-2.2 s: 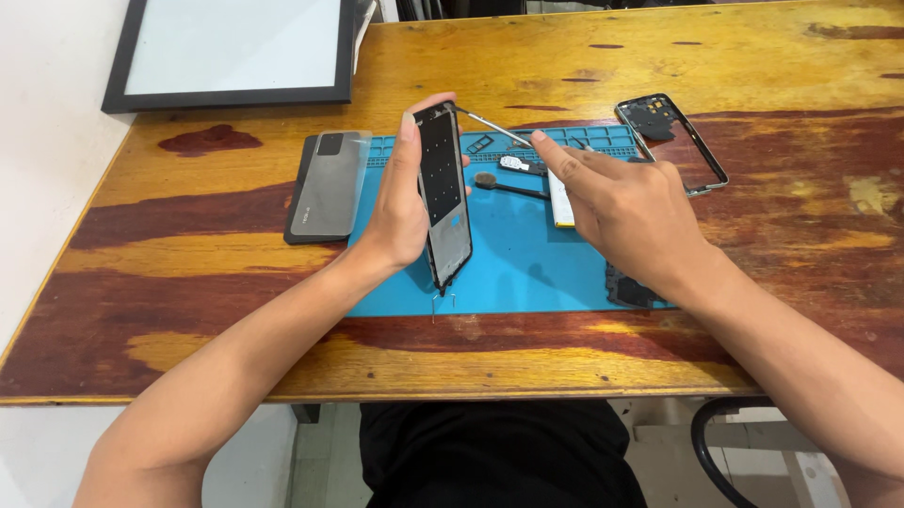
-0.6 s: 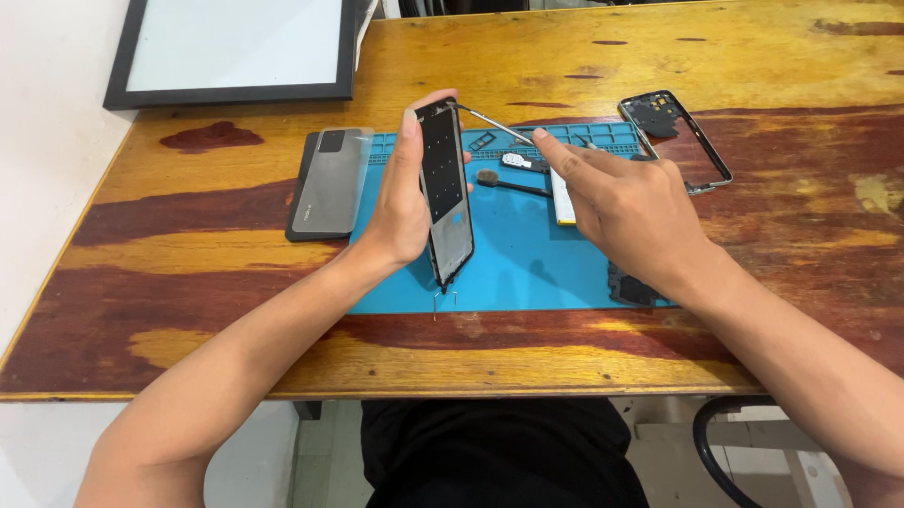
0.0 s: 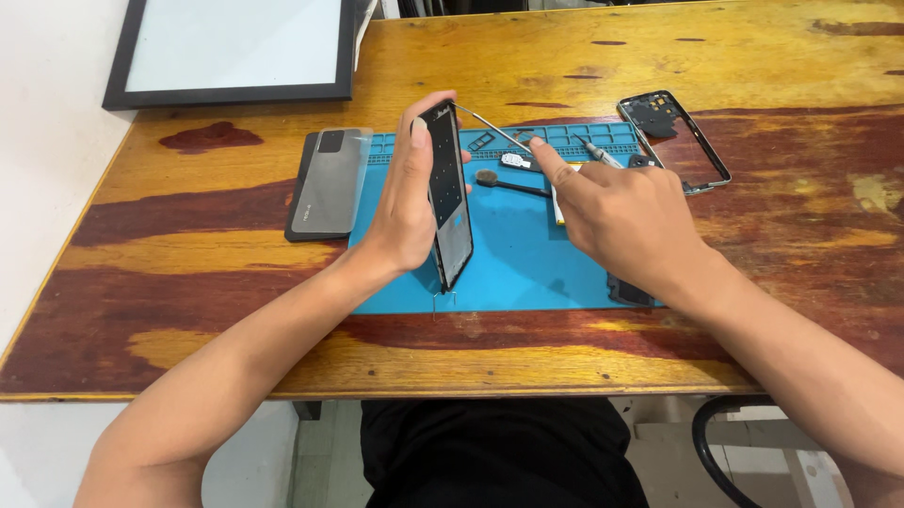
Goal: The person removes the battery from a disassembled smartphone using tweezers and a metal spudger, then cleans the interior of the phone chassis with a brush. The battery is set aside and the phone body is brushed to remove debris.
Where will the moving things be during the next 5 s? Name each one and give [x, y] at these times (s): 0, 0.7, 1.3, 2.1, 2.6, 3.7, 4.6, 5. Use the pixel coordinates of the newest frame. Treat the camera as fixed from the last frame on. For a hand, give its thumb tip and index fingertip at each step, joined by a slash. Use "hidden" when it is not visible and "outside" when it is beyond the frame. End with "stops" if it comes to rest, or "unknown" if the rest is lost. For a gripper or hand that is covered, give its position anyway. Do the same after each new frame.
black and silver phone chassis: [448, 196] [446, 195] [443, 194] [445, 195] [429, 192] [456, 189] [445, 186] [442, 183]
metal spudger: [511, 140] [512, 153] [507, 161] [510, 157] [505, 147] [504, 157] [510, 194] [516, 205]
left hand: [415, 128]/[454, 95] [411, 130]/[450, 98] [406, 125]/[444, 97] [411, 121]/[465, 96] [390, 84]/[467, 100] [431, 152]/[450, 90] [406, 132]/[433, 91] [403, 130]/[431, 87]
right hand: [567, 187]/[536, 145] [544, 190]/[533, 155] [540, 199]/[526, 163] [545, 203]/[525, 161] [560, 199]/[527, 146] [534, 209]/[521, 169] [540, 227]/[522, 202] [546, 234]/[525, 212]

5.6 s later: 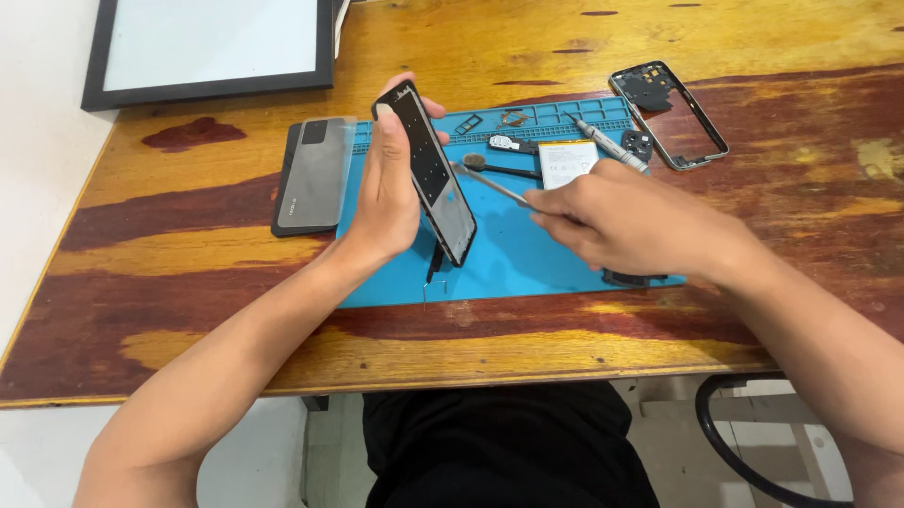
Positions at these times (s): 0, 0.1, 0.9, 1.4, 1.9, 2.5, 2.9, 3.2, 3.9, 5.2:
metal spudger: [508, 193] [508, 193] [526, 205] [513, 197] [499, 196] [498, 197] [495, 193] [496, 191] [495, 192] [494, 217]
left hand: [383, 118]/[417, 74] [377, 115]/[416, 78] [385, 127]/[417, 74] [400, 133]/[420, 75] [411, 129]/[410, 78] [413, 125]/[408, 85] [416, 133]/[412, 82] [412, 129]/[410, 82] [413, 133]/[412, 82] [380, 113]/[399, 106]
right hand: [535, 219]/[521, 200] [532, 221]/[520, 200] [546, 223]/[533, 209] [535, 221]/[510, 186] [517, 209]/[510, 204] [517, 209]/[515, 205] [516, 210]/[509, 199] [518, 206]/[512, 200] [512, 208]/[498, 192] [521, 240]/[511, 218]

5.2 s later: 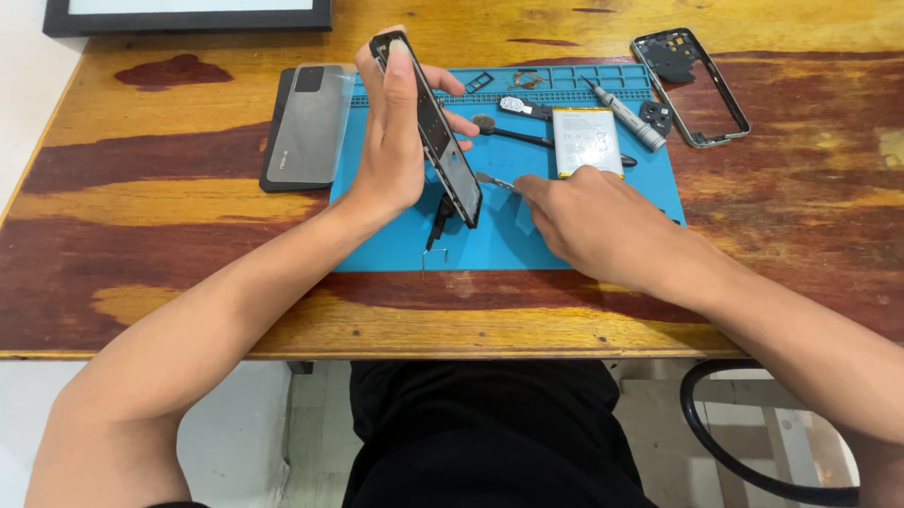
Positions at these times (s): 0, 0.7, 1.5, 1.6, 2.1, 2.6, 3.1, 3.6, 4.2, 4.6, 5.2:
black and silver phone chassis: [435, 133] [446, 132] [477, 150] [477, 151] [476, 149] [477, 151] [479, 149] [477, 146] [478, 148] [464, 135] [459, 131]
metal spudger: [507, 186] [540, 179] [530, 191] [530, 191] [513, 184] [510, 186] [511, 184] [506, 187] stops
white battery with yellow edges: [586, 141] [586, 141] [586, 141] [586, 141] [586, 141] [586, 141] [586, 141] [586, 141] [586, 141] [557, 118] [579, 114]
left hand: [394, 62]/[412, 57] [412, 85]/[435, 26] [456, 184]/[495, 44] [456, 184]/[496, 48] [455, 182]/[494, 43] [459, 186]/[495, 47] [464, 192]/[494, 56] [460, 179]/[492, 52] [451, 171]/[499, 46] [432, 134]/[478, 28] [422, 118]/[462, 31]
right hand: [534, 212]/[524, 189] [542, 192]/[537, 180] [548, 196]/[528, 191] [548, 196]/[527, 192] [553, 179]/[523, 177] [560, 181]/[522, 177] [560, 180]/[525, 177] [556, 180]/[517, 178] [544, 182]/[516, 180] stops

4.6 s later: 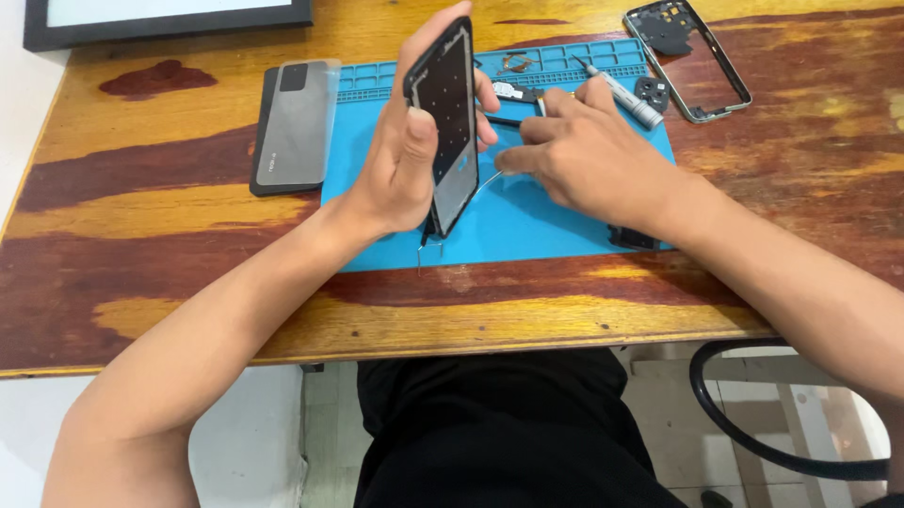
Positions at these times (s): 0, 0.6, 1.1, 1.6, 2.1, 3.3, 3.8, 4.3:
black and silver phone chassis: [449, 127] [445, 123] [438, 121] [434, 120] [411, 117] [417, 119] [423, 125] [465, 179]
metal spudger: [494, 176] [496, 180] [470, 206] [473, 208] [474, 211] [469, 184] [546, 58] [513, 98]
white battery with yellow edges: [544, 106] [569, 100] [586, 120] stops
left hand: [413, 128]/[459, 14] [404, 111]/[444, 18] [399, 105]/[443, 12] [376, 100]/[460, 53] [333, 65]/[437, 74] [334, 93]/[385, 18] [332, 28]/[445, 35] [419, 70]/[517, 82]
right hand: [537, 171]/[505, 167] [536, 177]/[502, 172] [517, 199]/[483, 193] [491, 214]/[483, 211] [484, 216]/[498, 218] [477, 193]/[490, 207] [553, 85]/[550, 106] [525, 105]/[547, 130]

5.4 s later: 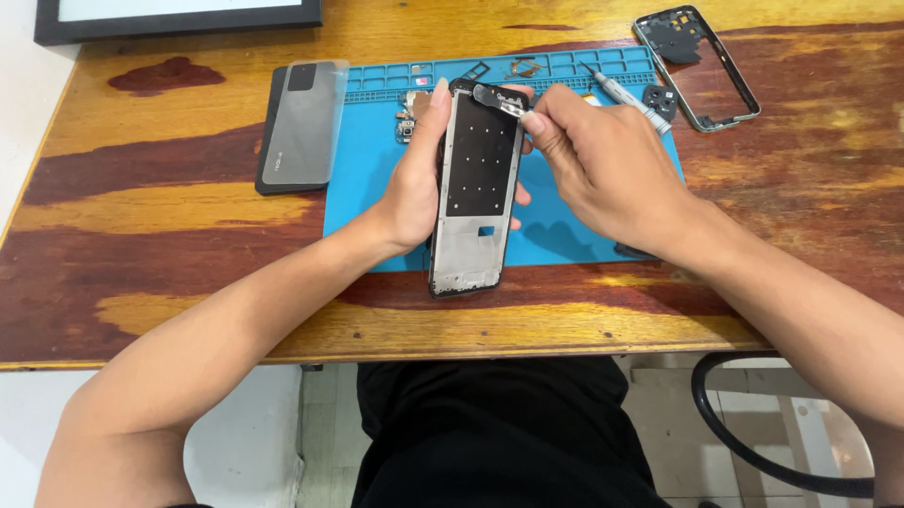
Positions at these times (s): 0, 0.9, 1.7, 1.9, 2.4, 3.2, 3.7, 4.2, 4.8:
black and silver phone chassis: [477, 189] [477, 208] [463, 233] [460, 234] [461, 239] [477, 224] [460, 168] [403, 125] [404, 126]
metal spudger: [517, 111] [532, 126] [520, 190] [517, 198] [492, 224] [471, 245] [490, 207] [549, 151] [544, 156]
left hand: [436, 77]/[528, 94] [471, 101]/[534, 169] [507, 139]/[516, 228] [506, 140]/[518, 226] [512, 140]/[509, 232] [509, 136]/[545, 188] [418, 53]/[517, 85] [327, 21]/[425, 12] [327, 32]/[430, 17]
right hand: [528, 120]/[546, 136] [539, 134]/[585, 157] [530, 194]/[559, 195] [517, 207]/[544, 205] [498, 232]/[539, 228] [471, 264]/[517, 250] [501, 215]/[524, 215] [569, 129]/[586, 122] [514, 186]/[517, 156]

